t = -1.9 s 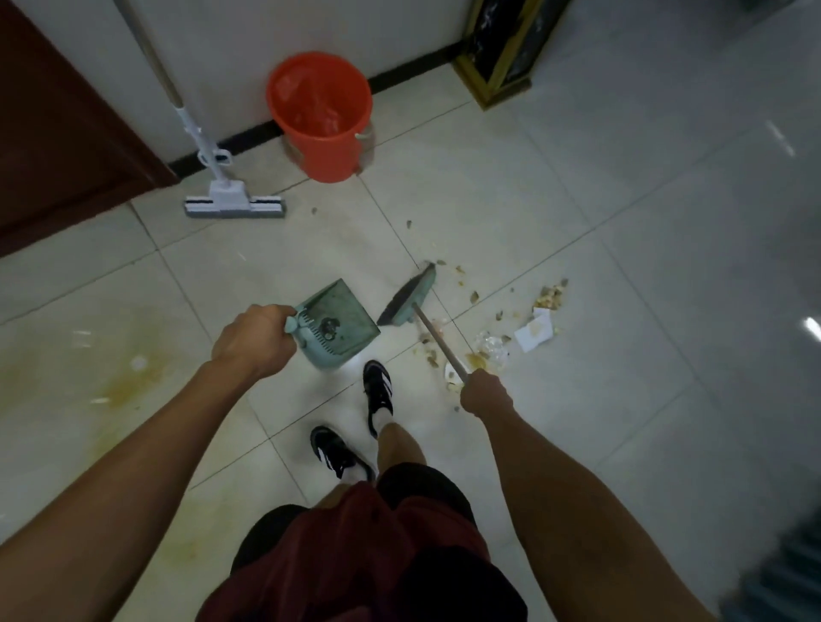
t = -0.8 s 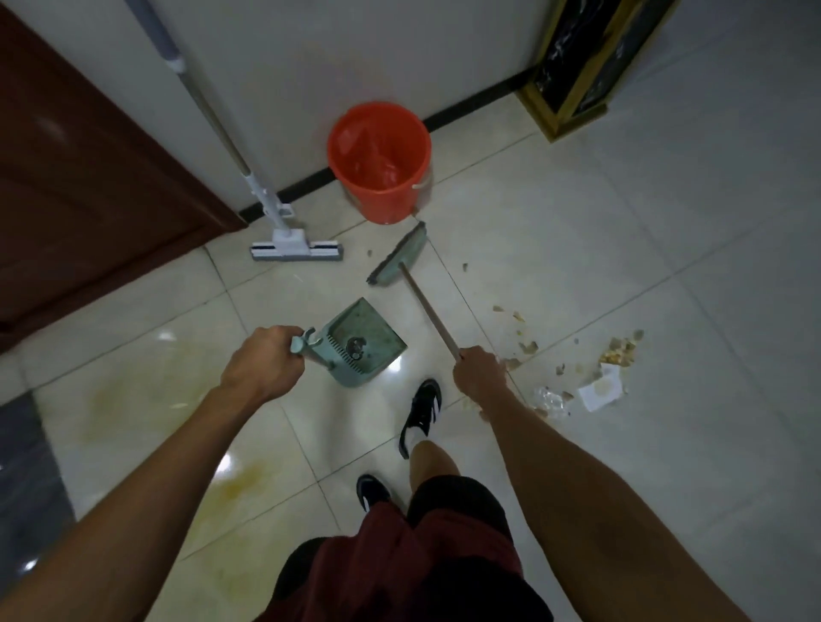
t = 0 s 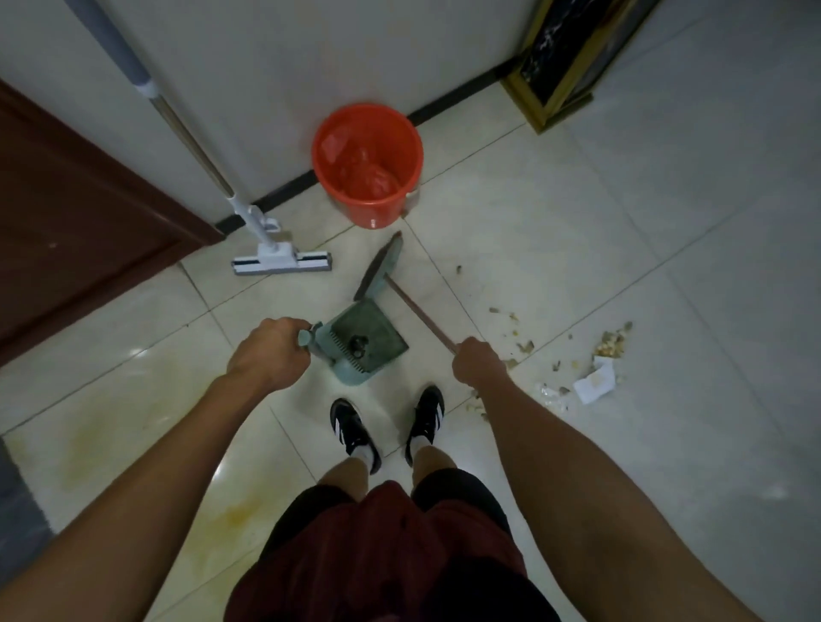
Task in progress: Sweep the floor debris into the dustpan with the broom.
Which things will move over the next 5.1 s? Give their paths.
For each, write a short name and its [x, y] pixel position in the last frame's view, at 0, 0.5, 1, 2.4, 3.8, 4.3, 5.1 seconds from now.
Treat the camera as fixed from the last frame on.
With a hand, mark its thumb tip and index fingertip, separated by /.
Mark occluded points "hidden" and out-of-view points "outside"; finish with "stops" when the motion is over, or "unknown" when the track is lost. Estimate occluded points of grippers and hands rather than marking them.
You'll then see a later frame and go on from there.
green broom: [391, 282] [469, 317] [545, 320] [436, 192] [626, 364] [588, 260] [683, 300]
green dustpan: [359, 342] [400, 353] [451, 323] [377, 227] [558, 337] [557, 207] [666, 225]
left hand: [301, 351]/[314, 350] [337, 340]/[342, 346] [407, 313]/[416, 318] [315, 225]/[323, 221] [512, 292]/[518, 301] [525, 182]/[526, 189] [661, 186]/[653, 187]
right hand: [463, 357]/[465, 356] [513, 422]/[516, 415] [571, 424]/[571, 427] [457, 286]/[458, 289] [623, 470]/[618, 462] [577, 355]/[576, 355] [624, 373]/[618, 375]

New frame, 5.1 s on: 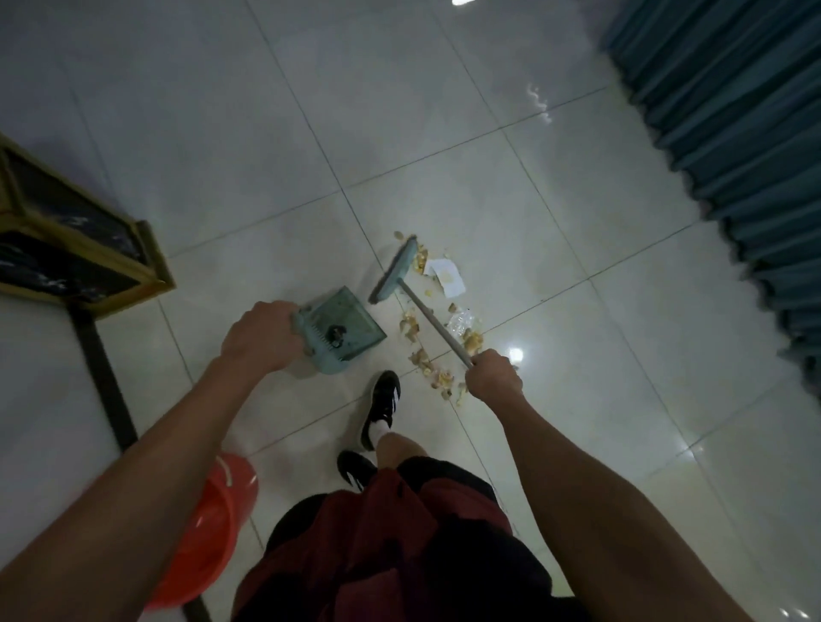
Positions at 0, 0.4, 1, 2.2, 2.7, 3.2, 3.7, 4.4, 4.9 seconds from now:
green broom: [408, 291] [389, 209] [372, 177] [442, 308] [455, 218] [471, 200] [515, 267] [587, 212] [553, 242]
green dustpan: [337, 330] [314, 247] [291, 142] [360, 265] [382, 179] [419, 127] [468, 171] [541, 132] [543, 146]
left hand: [295, 331]/[294, 337] [258, 242]/[263, 246] [243, 139]/[253, 144] [332, 231]/[335, 240] [343, 148]/[350, 159] [392, 99]/[400, 113] [443, 132]/[449, 144] [519, 96]/[520, 106] [533, 110]/[533, 130]
right hand: [473, 372]/[472, 370] [434, 289]/[427, 293] [397, 252]/[400, 256] [406, 412]/[409, 406] [425, 297]/[430, 300] [436, 264]/[439, 269] [451, 322]/[456, 329] [537, 251]/[544, 259] [487, 258]/[486, 266]

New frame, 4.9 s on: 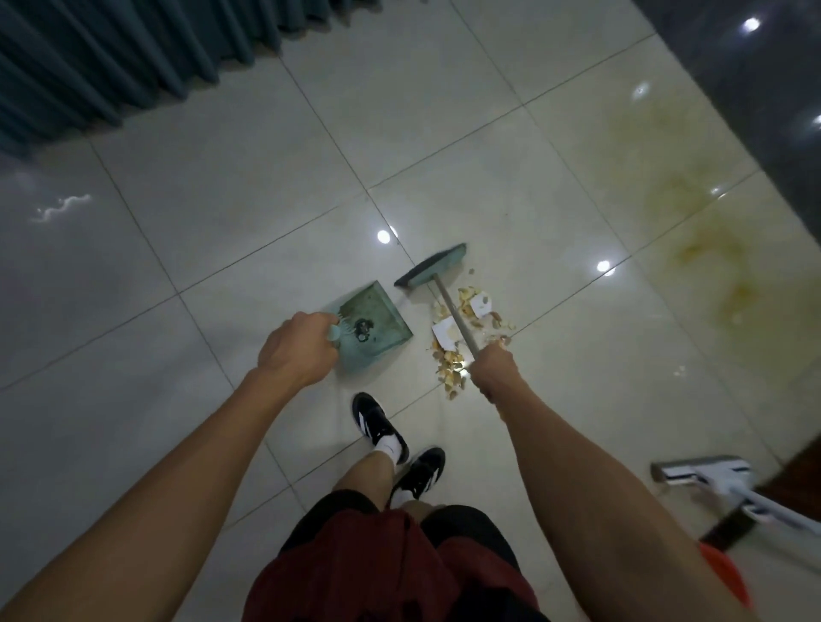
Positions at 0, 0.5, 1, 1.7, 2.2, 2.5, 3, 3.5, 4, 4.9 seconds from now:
green broom: [443, 289] [480, 297] [489, 192] [470, 299] [454, 373] [494, 341] [521, 335] [499, 382] [434, 355] [406, 350]
green dustpan: [366, 327] [399, 321] [386, 218] [406, 256] [382, 318] [390, 304] [392, 285] [408, 298] [397, 301] [367, 321]
pile of peel and paper scraps: [463, 337] [463, 337] [463, 337] [463, 337] [463, 361] [463, 349] [463, 349] [463, 349] [431, 338] [386, 310]
left hand: [321, 346]/[339, 338] [354, 329]/[367, 322] [340, 226]/[362, 225] [358, 254]/[378, 247] [337, 296]/[361, 293] [346, 281]/[372, 281] [348, 255]/[359, 264] [360, 256]/[369, 265] [361, 272]/[372, 279] [326, 289]/[340, 297]
right hand: [480, 369]/[481, 366] [516, 400]/[506, 388] [496, 273]/[501, 263] [443, 382]/[443, 380] [428, 474]/[426, 461] [415, 452]/[417, 452] [462, 422]/[471, 421] [453, 438]/[460, 441] [386, 435]/[392, 427] [355, 462]/[383, 438]

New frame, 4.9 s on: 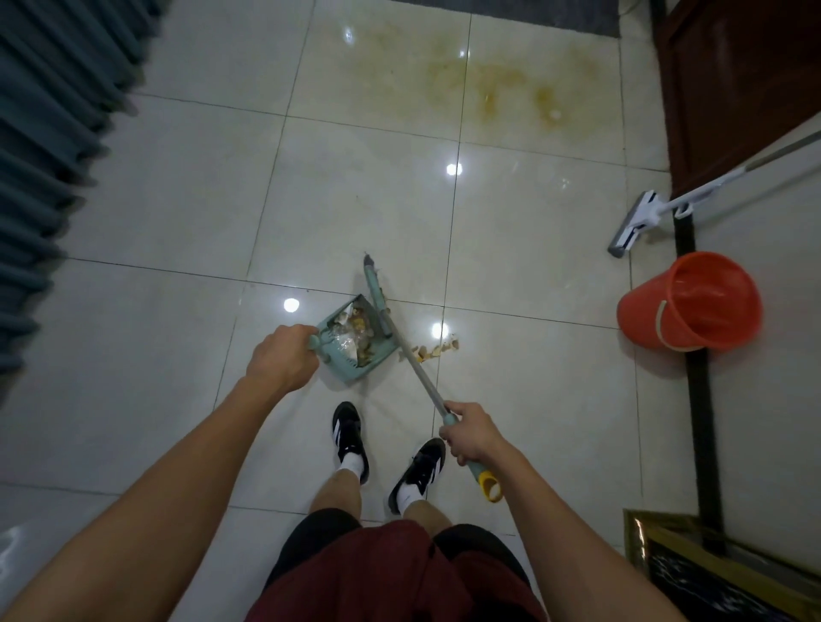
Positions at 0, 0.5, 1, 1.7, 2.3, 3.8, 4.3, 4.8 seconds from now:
green broom: [398, 333] [368, 290] [324, 270] [386, 353] [419, 375] [351, 376] [324, 371] [332, 338]
green dustpan: [354, 340] [297, 332] [252, 293] [292, 356] [330, 371] [304, 352] [277, 358] [243, 350]
pile of peel and paper scraps: [355, 333] [318, 336] [291, 320] [318, 353] [348, 353] [338, 349] [327, 353] [294, 351]
left hand: [305, 348]/[320, 345] [242, 332]/[257, 334] [206, 285]/[211, 285] [250, 336]/[259, 343] [281, 356]/[300, 353] [267, 350]/[289, 339] [235, 349]/[257, 338] [196, 328]/[210, 325]
right hand: [446, 434]/[446, 403] [402, 377]/[405, 350] [357, 344]/[357, 343] [407, 451]/[410, 448] [434, 484]/[432, 474] [351, 485]/[357, 469] [344, 512]/[360, 472] [334, 463]/[350, 437]

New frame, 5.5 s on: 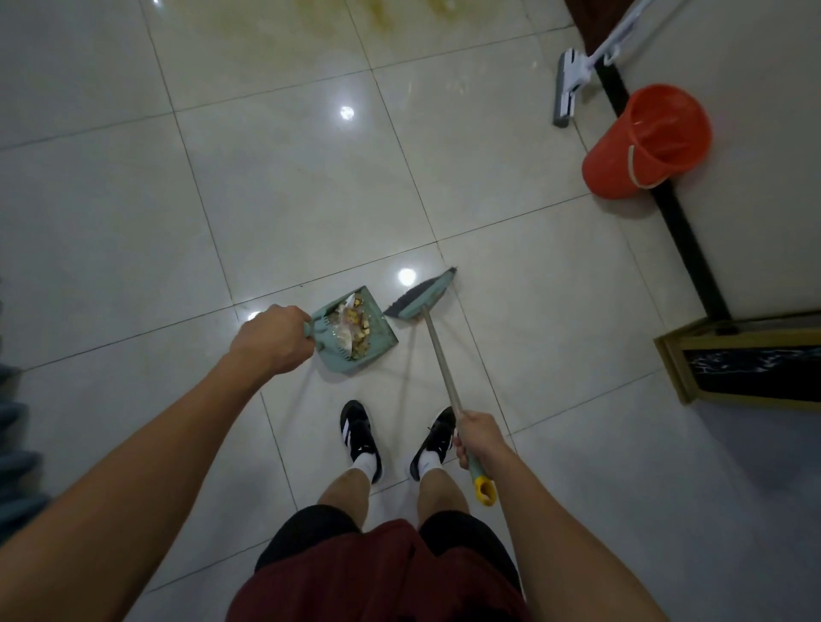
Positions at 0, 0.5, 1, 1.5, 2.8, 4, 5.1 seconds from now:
green broom: [431, 327] [459, 294] [434, 312] [402, 316] [368, 339] [284, 374] [518, 290]
green dustpan: [351, 331] [354, 323] [361, 317] [360, 319] [318, 353] [221, 389] [426, 292]
pile of peel and paper scraps: [350, 327] [353, 319] [360, 314] [357, 314] [318, 347] [218, 382] [426, 284]
left hand: [309, 337]/[306, 336] [316, 322]/[313, 312] [327, 321]/[326, 313] [321, 322]/[320, 316] [276, 363]/[276, 349] [181, 381]/[182, 381] [376, 280]/[371, 282]
right hand: [464, 423]/[452, 431] [485, 418]/[487, 402] [483, 414]/[478, 403] [468, 414]/[463, 398] [451, 438]/[445, 419] [380, 451]/[378, 444] [521, 404]/[530, 397]

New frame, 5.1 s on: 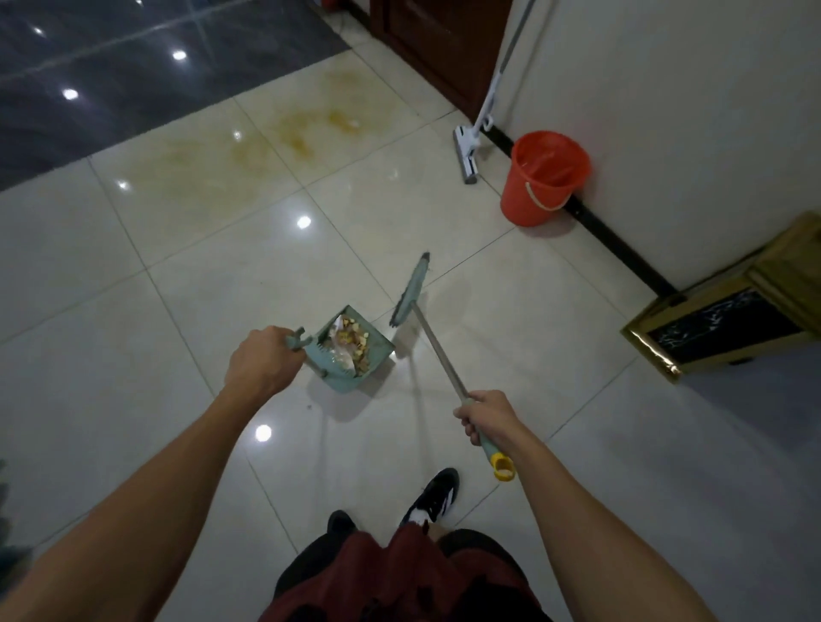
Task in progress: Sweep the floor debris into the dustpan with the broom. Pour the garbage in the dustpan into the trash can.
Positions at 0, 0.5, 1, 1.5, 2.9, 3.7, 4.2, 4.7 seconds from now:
green broom: [425, 324] [534, 268] [573, 218] [608, 183] [610, 172] [610, 177] [606, 181] [551, 178]
green dustpan: [348, 349] [452, 222] [526, 89] [595, 31] [623, 8] [620, 38] [636, 25] [530, 43]
pile of peel and paper scraps: [346, 342] [428, 251] [497, 155] [534, 113] [560, 135] [559, 169] stops
left hand: [302, 351]/[301, 354] [402, 217]/[401, 216] [468, 76]/[469, 77] [554, 25]/[553, 28] [600, 61]/[601, 66] [593, 94]/[588, 101] [600, 48]/[600, 54] [490, 77]/[489, 74]
right hand: [459, 417]/[462, 408] [536, 322]/[534, 323] [573, 245]/[569, 252] [607, 198]/[602, 206] [612, 189]/[606, 199] [611, 192]/[606, 198] [608, 199]/[603, 206] [559, 203]/[556, 210]

